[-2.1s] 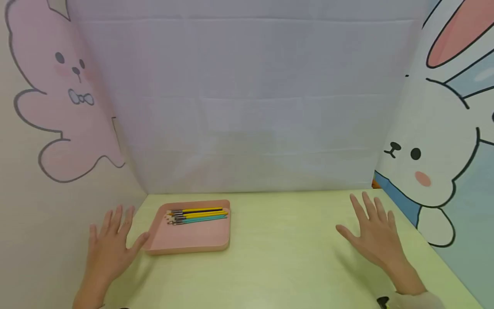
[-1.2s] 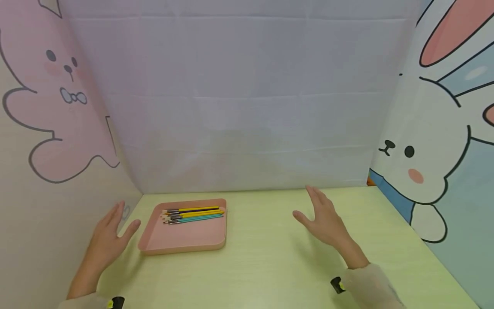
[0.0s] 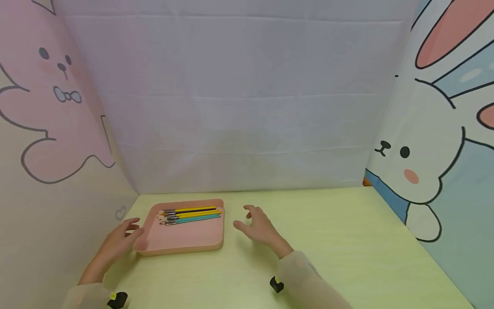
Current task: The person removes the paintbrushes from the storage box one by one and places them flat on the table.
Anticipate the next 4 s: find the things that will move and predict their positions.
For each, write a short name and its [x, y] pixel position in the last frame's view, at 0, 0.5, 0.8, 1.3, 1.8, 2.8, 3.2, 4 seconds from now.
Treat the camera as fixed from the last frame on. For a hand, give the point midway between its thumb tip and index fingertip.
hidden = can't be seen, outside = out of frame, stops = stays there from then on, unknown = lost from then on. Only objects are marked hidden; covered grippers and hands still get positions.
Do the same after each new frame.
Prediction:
pink plastic tray: [182, 227] [182, 227] [182, 227] [182, 227] [183, 227] [189, 229] [196, 231] [213, 233]
teal paintbrush: [193, 221] [193, 221] [193, 221] [192, 220] [194, 220] [199, 222] [206, 223] [220, 225]
teal paintbrush: [191, 220] [191, 220] [190, 220] [190, 219] [191, 220] [196, 221] [202, 222] [218, 224]
left hand: [139, 222] [142, 224] [142, 227] [140, 229] [143, 230] [148, 233] [155, 235] [172, 237]
right hand: [238, 215] [225, 222] [222, 225] [220, 226] [221, 226] [228, 226] [235, 228] [251, 230]

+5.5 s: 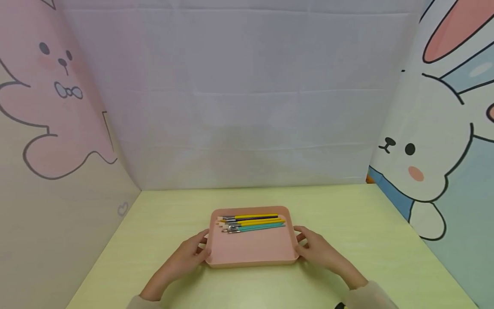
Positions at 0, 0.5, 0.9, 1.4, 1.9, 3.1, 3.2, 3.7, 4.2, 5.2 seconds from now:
pink plastic tray: [252, 237] [258, 239] [264, 241] stops
teal paintbrush: [256, 229] [262, 231] [268, 232] stops
left hand: [210, 240] [217, 241] [221, 243] [223, 242] [227, 240] [229, 246] stops
right hand: [291, 238] [299, 241] [304, 242] [305, 242] [304, 227] [276, 217] [273, 217] [264, 221] [262, 227] [260, 236]

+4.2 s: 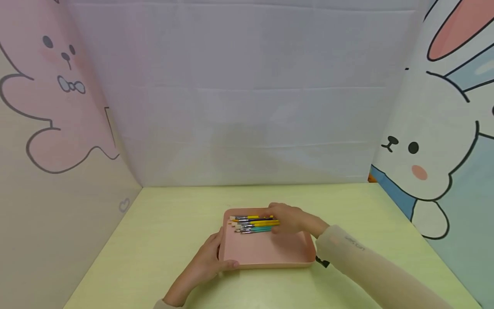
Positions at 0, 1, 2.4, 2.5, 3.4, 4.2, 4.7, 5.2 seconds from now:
teal paintbrush: [269, 231] [270, 231] [270, 235] [270, 234] [273, 228] [299, 219] [313, 216] [329, 214]
right hand: [265, 224] [262, 234] [267, 233] [267, 232] [269, 226] [296, 219] [308, 216] [322, 215]

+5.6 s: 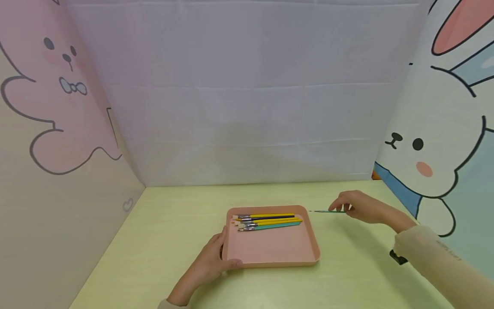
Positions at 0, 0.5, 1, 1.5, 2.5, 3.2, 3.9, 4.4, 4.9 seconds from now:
right hand: [336, 212] [340, 213] [340, 212] [336, 213] [335, 215] [335, 213] [335, 206] [316, 203] [295, 204]

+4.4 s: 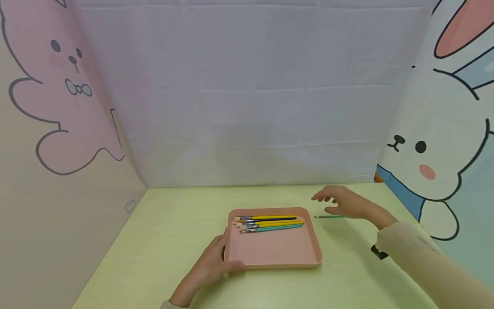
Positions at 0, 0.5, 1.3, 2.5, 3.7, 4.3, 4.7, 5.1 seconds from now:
teal paintbrush: [271, 229] [271, 229] [271, 229] [271, 230] [273, 233] [274, 232] [280, 222] [292, 218]
right hand: [318, 205] [297, 206] [269, 219] [266, 233] [271, 232] [270, 228] [275, 220] [290, 217]

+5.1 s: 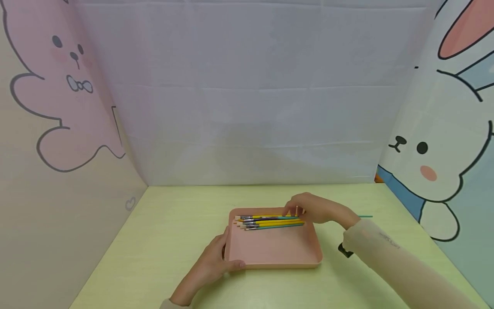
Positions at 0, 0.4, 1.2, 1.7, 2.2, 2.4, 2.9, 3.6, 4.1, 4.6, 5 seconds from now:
teal paintbrush: [293, 218] [306, 216] [332, 214] [341, 214] [349, 218] [348, 220] [347, 221] [346, 219] stops
right hand: [292, 216] [302, 216] [327, 216] [337, 217] [344, 219] [345, 220] [344, 220] [342, 218] [341, 218] [337, 209] [318, 207]

